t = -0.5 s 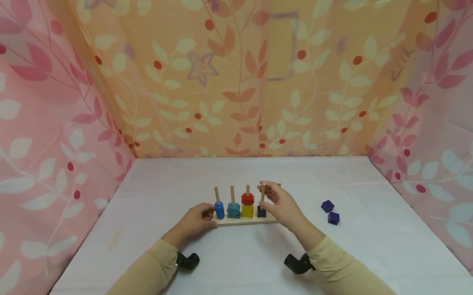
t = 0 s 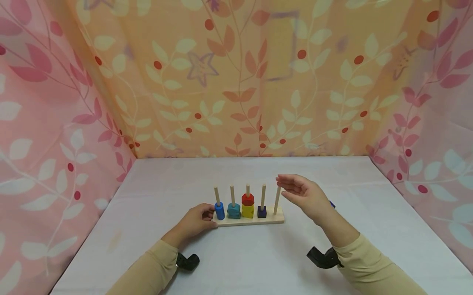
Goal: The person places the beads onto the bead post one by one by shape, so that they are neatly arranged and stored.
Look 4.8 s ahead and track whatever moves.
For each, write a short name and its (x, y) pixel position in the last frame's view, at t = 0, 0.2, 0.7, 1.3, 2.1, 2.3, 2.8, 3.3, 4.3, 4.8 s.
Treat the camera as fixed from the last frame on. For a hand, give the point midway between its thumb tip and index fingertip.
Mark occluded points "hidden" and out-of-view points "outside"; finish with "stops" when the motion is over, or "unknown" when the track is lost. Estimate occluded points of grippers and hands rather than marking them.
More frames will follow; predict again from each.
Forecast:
purple square bead: (334, 220) (334, 220) (334, 220) (333, 219) (324, 203) (315, 190) (278, 178) (265, 185) (262, 206) (262, 206)
right hand: (280, 187) (297, 185) (331, 202) (336, 219) (322, 206) (313, 191) (276, 179) (263, 186) (263, 206) (270, 202)

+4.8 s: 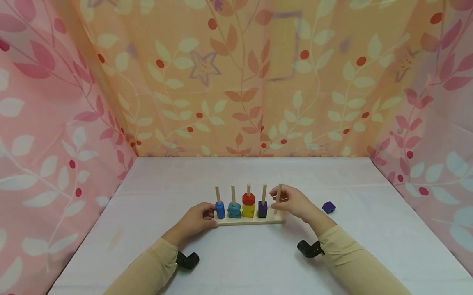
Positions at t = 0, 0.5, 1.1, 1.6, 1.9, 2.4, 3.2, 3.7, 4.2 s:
purple square bead: (329, 207) (329, 207) (329, 207) (329, 207) (327, 209) (312, 191) (274, 176) (265, 180) (263, 195)
right hand: (271, 202) (310, 189) (329, 201) (326, 210) (326, 210) (311, 191) (274, 177) (265, 183) (264, 197)

